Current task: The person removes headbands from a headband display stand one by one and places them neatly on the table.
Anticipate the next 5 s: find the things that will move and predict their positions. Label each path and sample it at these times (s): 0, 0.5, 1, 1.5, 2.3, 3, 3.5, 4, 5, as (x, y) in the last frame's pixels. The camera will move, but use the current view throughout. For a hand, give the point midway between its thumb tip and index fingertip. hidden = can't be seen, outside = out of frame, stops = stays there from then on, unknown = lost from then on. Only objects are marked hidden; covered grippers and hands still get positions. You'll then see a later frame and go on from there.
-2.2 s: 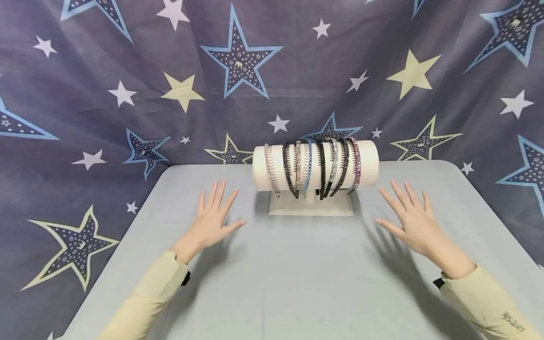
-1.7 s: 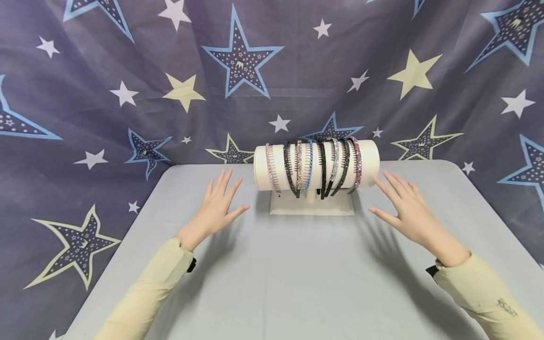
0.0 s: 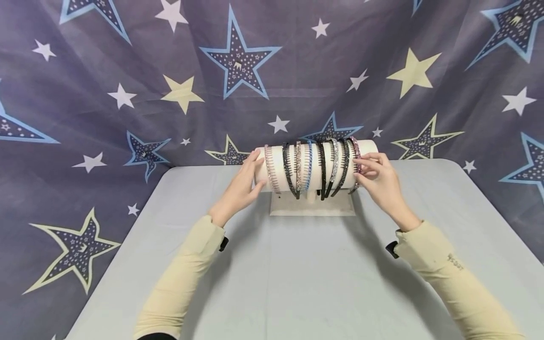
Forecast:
black headband with pink-purple decoration: (357, 161) (361, 160) (375, 156) (383, 156) (390, 156) (398, 155) (394, 165) (390, 175) (388, 181)
right hand: (349, 168) (353, 165) (366, 162) (376, 162) (382, 160) (399, 168) (401, 177) (402, 187) unknown

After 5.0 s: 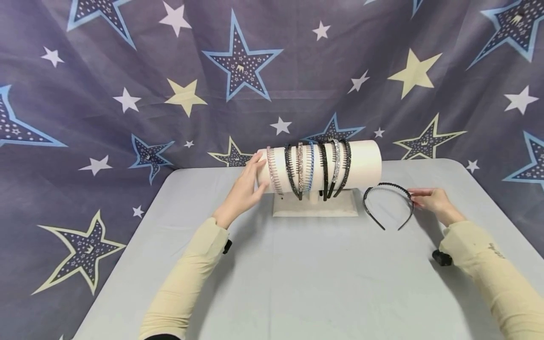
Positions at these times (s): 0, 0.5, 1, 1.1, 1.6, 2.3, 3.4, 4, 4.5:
black headband with pink-purple decoration: (388, 181) (386, 184) (384, 184) (384, 184) (364, 197) stops

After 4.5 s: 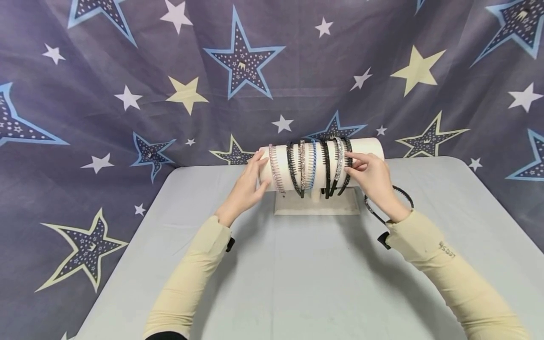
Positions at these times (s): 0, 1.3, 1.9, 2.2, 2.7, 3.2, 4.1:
black toothed headband: (349, 160) (367, 158) (377, 156) (380, 155) (386, 154) (394, 153) (415, 150)
right hand: (340, 161) (358, 163) (366, 161) (369, 161) (377, 159) (385, 159) (419, 169)

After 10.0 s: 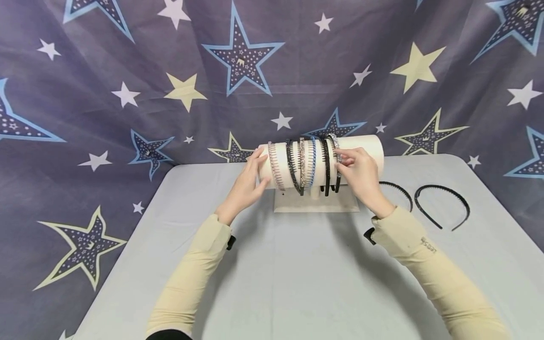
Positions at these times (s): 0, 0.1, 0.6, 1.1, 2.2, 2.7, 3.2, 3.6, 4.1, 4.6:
black headband with silver decoration: (337, 158) (337, 157) (347, 157) (360, 155) (378, 151) (383, 151) (389, 150) (399, 147) (406, 145) (415, 145)
right hand: (330, 158) (331, 158) (340, 157) (354, 155) (371, 154) (375, 154) (381, 154) (391, 153) (402, 156) (416, 161)

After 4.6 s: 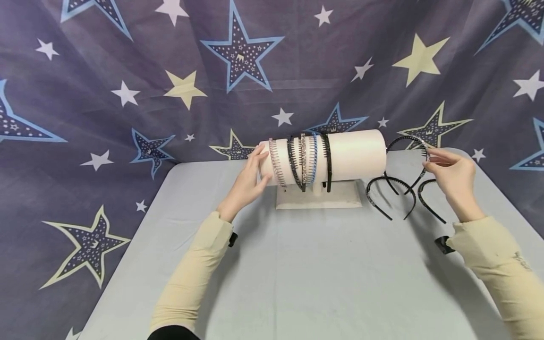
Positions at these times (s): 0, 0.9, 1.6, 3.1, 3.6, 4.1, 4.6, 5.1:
black headband with silver decoration: (418, 140) (435, 168) (447, 187) hidden hidden (459, 233) stops
right hand: (419, 156) (451, 184) (471, 205) unknown

